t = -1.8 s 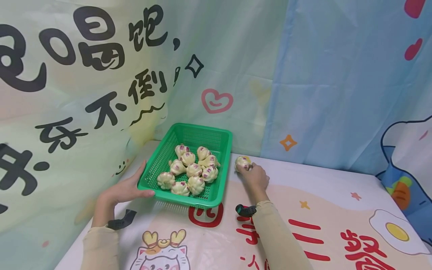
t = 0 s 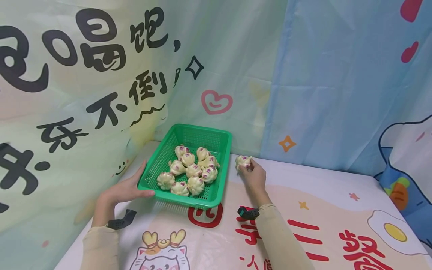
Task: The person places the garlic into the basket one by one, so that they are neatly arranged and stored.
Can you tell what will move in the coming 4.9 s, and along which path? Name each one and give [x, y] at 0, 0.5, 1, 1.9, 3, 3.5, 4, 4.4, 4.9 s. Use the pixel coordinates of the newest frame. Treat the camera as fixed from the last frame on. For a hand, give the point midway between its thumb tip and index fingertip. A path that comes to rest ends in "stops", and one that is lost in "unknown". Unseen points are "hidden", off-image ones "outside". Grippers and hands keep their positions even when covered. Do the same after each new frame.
white garlic bulb with purple streaks: [244, 162] [244, 161] [242, 156] [232, 147] [212, 144] [205, 148] [202, 152] [202, 156] [202, 159]
right hand: [250, 161] [251, 160] [248, 155] [239, 146] [219, 143] [213, 145] [210, 149] [208, 154] [208, 157]

